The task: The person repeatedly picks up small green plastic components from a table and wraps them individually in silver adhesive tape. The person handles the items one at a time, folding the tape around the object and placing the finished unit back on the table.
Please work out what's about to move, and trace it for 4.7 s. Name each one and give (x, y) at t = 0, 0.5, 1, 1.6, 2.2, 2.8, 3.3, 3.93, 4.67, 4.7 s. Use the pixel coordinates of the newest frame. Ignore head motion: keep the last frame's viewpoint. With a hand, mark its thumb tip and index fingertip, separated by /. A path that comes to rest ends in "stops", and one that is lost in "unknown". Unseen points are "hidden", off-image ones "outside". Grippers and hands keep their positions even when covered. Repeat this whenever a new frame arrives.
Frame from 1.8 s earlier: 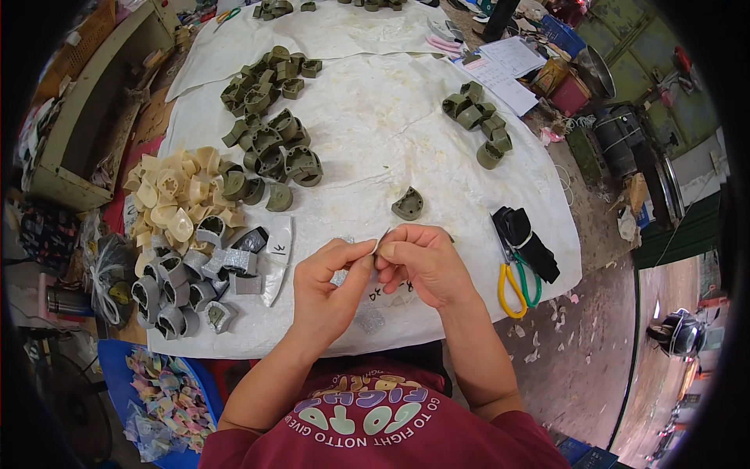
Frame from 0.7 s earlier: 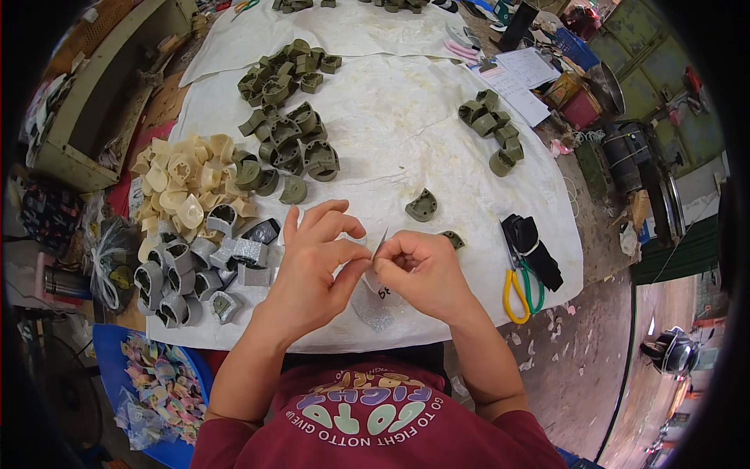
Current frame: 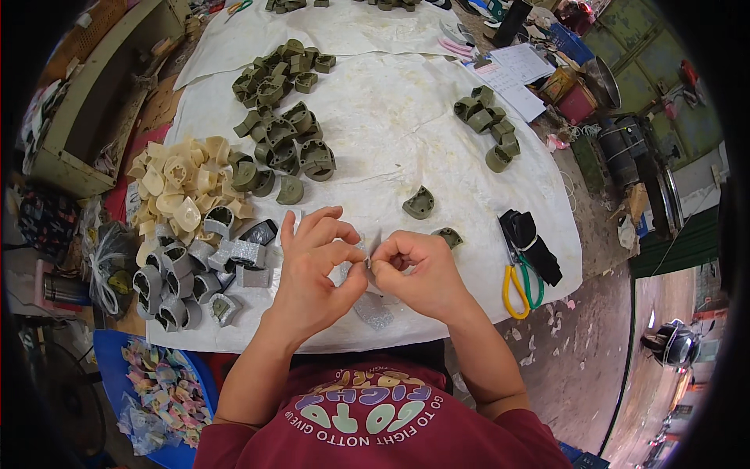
silver glitter tape strip: (374, 246) (565, 272) (448, 255) (521, 303) (512, 285) (520, 288) (511, 281) (470, 329) (488, 289) (483, 289)
green plastic heel piece: (465, 109) (465, 109) (465, 109) (465, 109) (465, 109) (465, 109) (465, 109) (463, 105) (437, 221) (441, 239)
green plastic heel piece: (448, 238) (448, 238) (448, 238) (444, 228) (350, 191) (337, 191) stops
green plastic heel piece: (418, 204) (418, 204) (418, 204) (418, 204) (418, 204) (412, 198) (349, 196) stops
left hand: (354, 267)/(353, 264) (310, 253)/(314, 224) (454, 277)/(465, 276) (446, 236)/(441, 210) (349, 205)/(357, 186) (415, 208)/(409, 180) (327, 213)/(339, 176) (462, 113)/(453, 100) (422, 220)/(427, 194) (423, 235)/(431, 206)
right hand: (380, 265)/(382, 266) (582, 291)/(573, 264) (501, 306)/(491, 285) (527, 311)/(523, 294) (512, 297)/(508, 282) (520, 296)/(517, 283) (510, 293)/(507, 279) (476, 311)/(474, 303) (479, 310)/(478, 290) (471, 309)/(470, 290)

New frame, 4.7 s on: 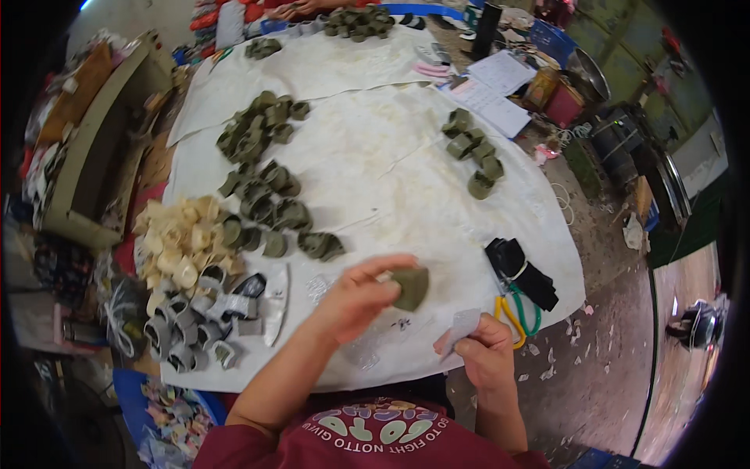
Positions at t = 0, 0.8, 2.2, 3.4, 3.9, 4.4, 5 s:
silver glitter tape strip: (462, 329) (366, 330) (393, 301) (417, 299) (403, 318) (399, 324) (379, 314)
green plastic heel piece: (409, 287) (326, 316) (356, 319) (385, 327) (373, 332) (376, 321) (364, 326)
left hand: (391, 285)/(402, 252) (337, 320)/(322, 266) (373, 335)/(328, 260) (389, 352)/(368, 299) (387, 356)/(382, 311) (378, 345)/(375, 295) (370, 346)/(377, 305)
right hand: (450, 350)/(447, 332) (386, 330)/(373, 307) (390, 343)/(378, 319) (407, 322)/(400, 302) (402, 319)/(400, 300) (395, 334)/(402, 319) (380, 342)/(390, 332)

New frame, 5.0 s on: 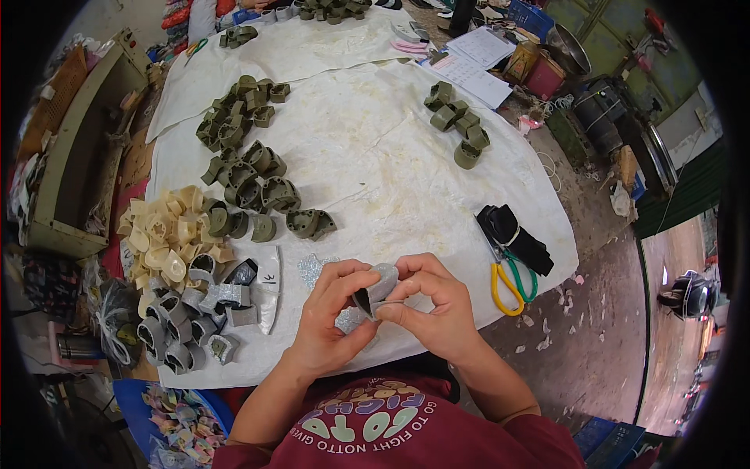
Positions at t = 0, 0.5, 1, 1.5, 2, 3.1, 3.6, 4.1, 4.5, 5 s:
silver glitter tape strip: (380, 285) (381, 296) (377, 310) (357, 279) (371, 289) (345, 279) (334, 276) (339, 283) (346, 279) (350, 286)
green plastic heel piece: (367, 298) (378, 298) (383, 310) (371, 268) (382, 283) (364, 269) (353, 264) (354, 275) (361, 273) (362, 274)
left hand: (373, 320)/(377, 275) (373, 320)/(373, 280) (367, 312)/(374, 274) (377, 289)/(360, 245) (386, 314)/(374, 252) (367, 306)/(341, 254) (352, 300)/(329, 248) (344, 307)/(330, 253) (351, 292)/(347, 243) (377, 306)/(342, 247)
right hand: (383, 314)/(392, 303) (386, 312)/(395, 282) (390, 301)/(383, 277) (384, 276)/(372, 249) (389, 251)/(358, 241) (367, 257)/(343, 232) (355, 273)/(342, 232) (371, 259)/(343, 251) (364, 269)/(353, 245) (371, 251)/(352, 236)

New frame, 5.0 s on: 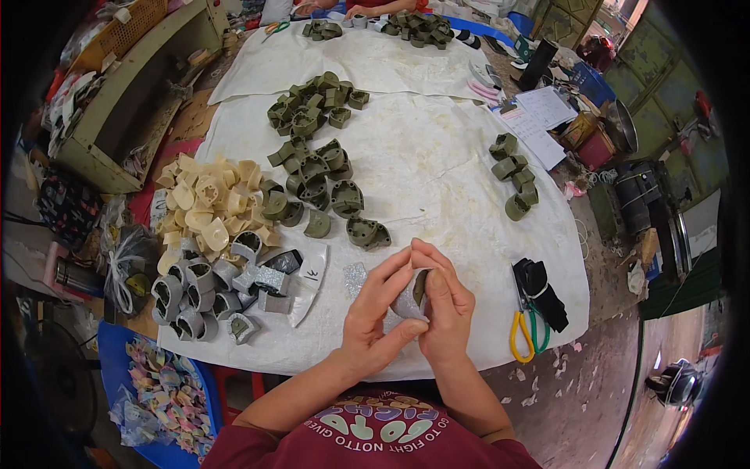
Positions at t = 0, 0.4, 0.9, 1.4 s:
silver glitter tape strip: (404, 301) (405, 318) (408, 314) (393, 293)
green plastic heel piece: (418, 293) (406, 298) (408, 305) (389, 282)
left hand: (424, 325)/(412, 264) (390, 303)/(392, 246) (387, 302)/(382, 243) (380, 274)/(380, 231)
right hand: (431, 274)/(416, 256) (387, 338)/(388, 269) (386, 317)/(387, 272) (412, 282)/(401, 256)

